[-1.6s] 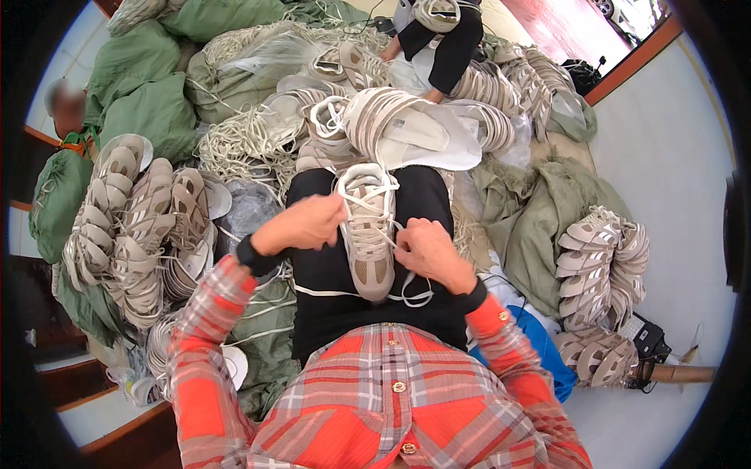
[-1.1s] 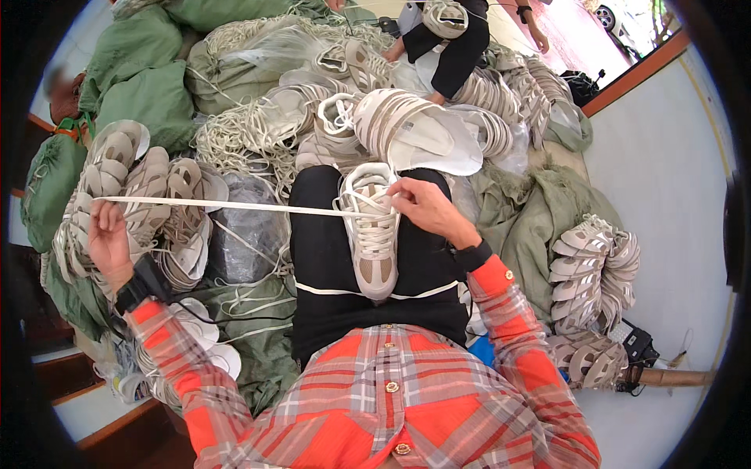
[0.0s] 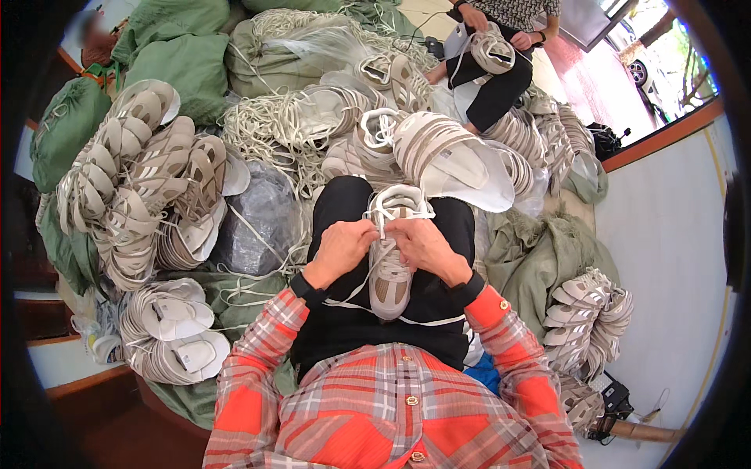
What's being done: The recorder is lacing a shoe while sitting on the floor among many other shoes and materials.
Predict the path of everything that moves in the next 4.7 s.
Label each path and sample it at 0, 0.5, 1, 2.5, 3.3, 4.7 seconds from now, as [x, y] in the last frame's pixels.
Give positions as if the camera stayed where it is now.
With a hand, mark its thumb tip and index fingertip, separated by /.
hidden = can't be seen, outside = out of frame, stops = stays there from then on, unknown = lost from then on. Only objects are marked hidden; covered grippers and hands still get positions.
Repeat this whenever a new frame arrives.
cream flat shoelace: [387, 243] [392, 238] [402, 234] [407, 248] [411, 243] [400, 239]
left hand: [376, 233]/[368, 235] [357, 238]/[356, 251] [353, 244]/[360, 247] [402, 233]/[406, 224] [411, 228]/[415, 220] [334, 206]/[332, 212]
right hand: [394, 233]/[390, 236] [437, 205]/[443, 201] [535, 204]/[530, 201] [440, 242]/[440, 240] [431, 237]/[429, 232] [435, 279]/[442, 273]

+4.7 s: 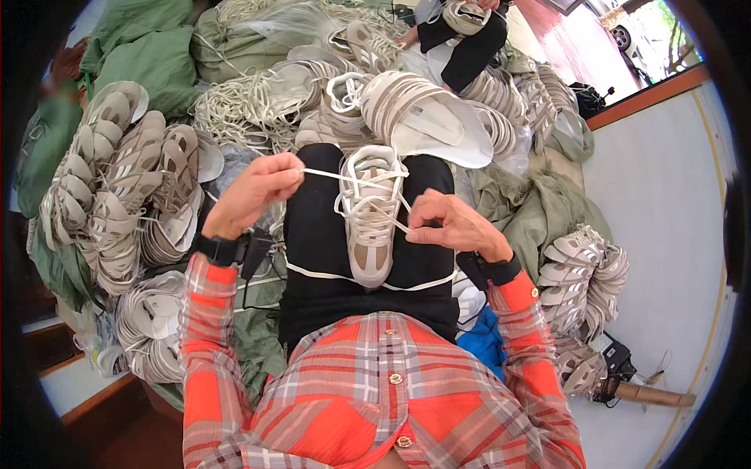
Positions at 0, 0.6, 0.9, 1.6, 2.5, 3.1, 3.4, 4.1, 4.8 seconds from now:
laced beige shoe upper: [371, 218] [371, 218] [379, 212] [368, 181] [368, 181] [368, 181] hidden hidden hidden
beige shoe upper with brown panels: hidden hidden hidden hidden [385, 213] [368, 219] stops
stack of nested shoe uppers: [422, 118] [422, 118] [422, 118] [422, 118] [431, 140] [441, 160] [437, 147] [427, 124] [427, 124]
cream flat shoelace: [372, 199] [383, 206] [388, 201] [374, 203] hidden hidden hidden hidden hidden
left hand: [299, 172]/[298, 179] [371, 200]/[371, 194] [393, 174]/[387, 168] [353, 248]/[366, 230] [362, 162]/[372, 165] [440, 140]/[439, 131] [351, 187]/[367, 164] [375, 159]/[379, 141] [376, 201]/[368, 184]
right hand: [414, 239]/[421, 233] [385, 221]/[385, 209] [389, 229]/[383, 221] [401, 244]/[387, 225] [403, 120]/[399, 86] [437, 135]/[447, 90] [448, 115]/[433, 83] [402, 173]/[396, 164] [398, 186]/[393, 177]

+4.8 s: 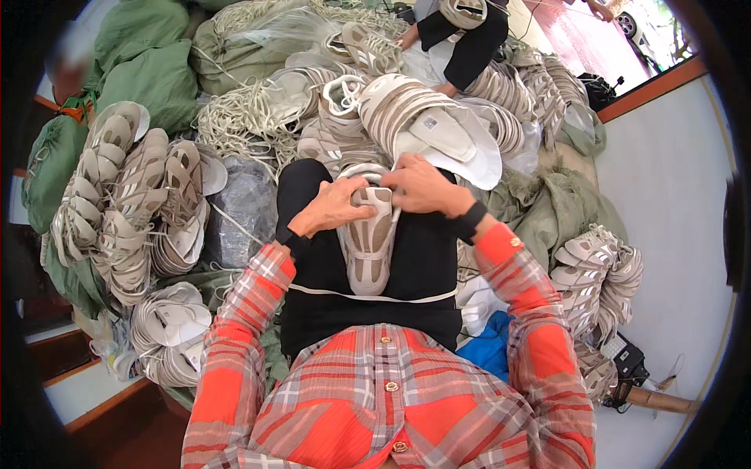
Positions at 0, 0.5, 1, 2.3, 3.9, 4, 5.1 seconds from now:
beige shoe upper with brown panels: [367, 232] [368, 231] [374, 232] [367, 224] [378, 220] stops
cream flat shoelace: [373, 298] [373, 298] [373, 298] [348, 256] [371, 249] [371, 249] [381, 249]
left hand: [373, 212]/[365, 193] [386, 209]/[369, 192] [356, 199]/[358, 186] [111, 251]/[117, 253] [361, 252]/[363, 238] [361, 252]/[363, 238] [369, 245]/[363, 244]
right hand: [396, 195]/[391, 185] [394, 206]/[397, 176] [367, 195]/[366, 181] [506, 259]/[509, 258] [381, 254]/[381, 246] [382, 254]/[382, 247] [396, 251]/[398, 247]

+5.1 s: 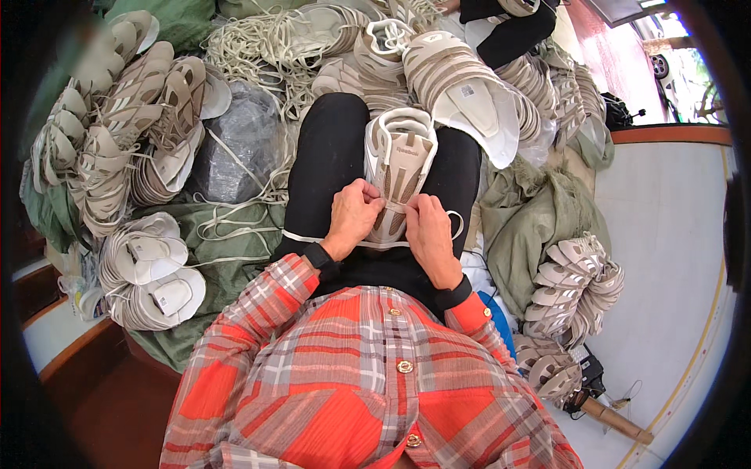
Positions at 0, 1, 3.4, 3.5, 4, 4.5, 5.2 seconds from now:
cream flat shoelace: [394, 205] [389, 206] [384, 197] [394, 205] [406, 201] [446, 208] [439, 208]
left hand: [380, 199]/[373, 197] [384, 204]/[375, 197] [181, 169]/[194, 157] [341, 149]/[357, 151] [344, 175]/[346, 177] [449, 160]/[455, 173] [438, 193]/[434, 197]
right hand: [411, 210]/[414, 206] [404, 212]/[406, 203] [518, 232]/[505, 218] [466, 227]/[454, 216] [567, 208]/[578, 171] [501, 181]/[473, 195] [456, 182]/[444, 177]

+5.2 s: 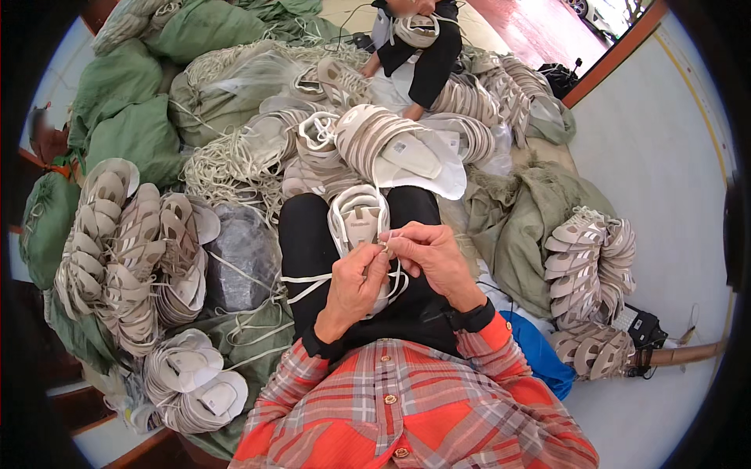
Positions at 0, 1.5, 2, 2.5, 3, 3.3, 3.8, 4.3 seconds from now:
cream flat shoelace: [391, 265] [383, 249] [386, 216] [354, 284] [378, 268] [377, 273] [377, 266] [379, 272]
left hand: [385, 253]/[387, 257] [373, 279]/[367, 273] [357, 275]/[366, 254] [216, 308]/[220, 312] [368, 260]/[374, 260] [371, 259]/[373, 267] [371, 256]/[372, 265] [368, 267]/[366, 264]

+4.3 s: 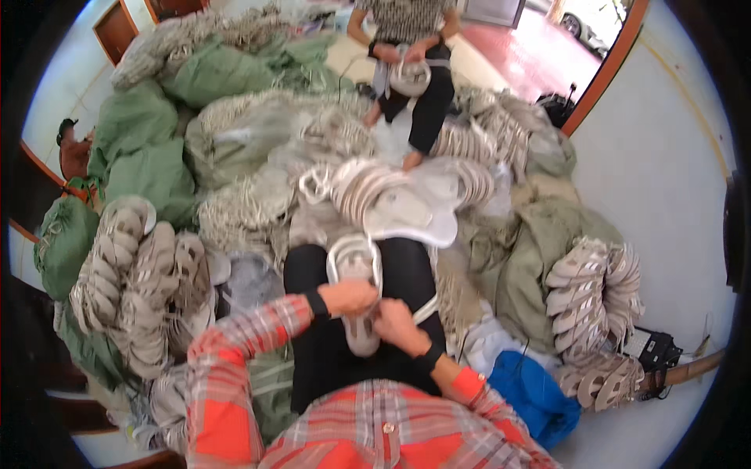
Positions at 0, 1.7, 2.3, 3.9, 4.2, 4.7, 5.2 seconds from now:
beige shoe upper with brown panels: [358, 293] [356, 297] [346, 284] [362, 284] [363, 287] [363, 286] [359, 292]
cream flat shoelace: [375, 310] [314, 273] [275, 328] [355, 308] [358, 310] stops
right hand: [380, 314]/[380, 313] [340, 284]/[345, 291] [302, 322]/[310, 322] [359, 300]/[354, 302] [360, 299]/[360, 305] [357, 299]/[359, 298] [385, 245]/[377, 241]

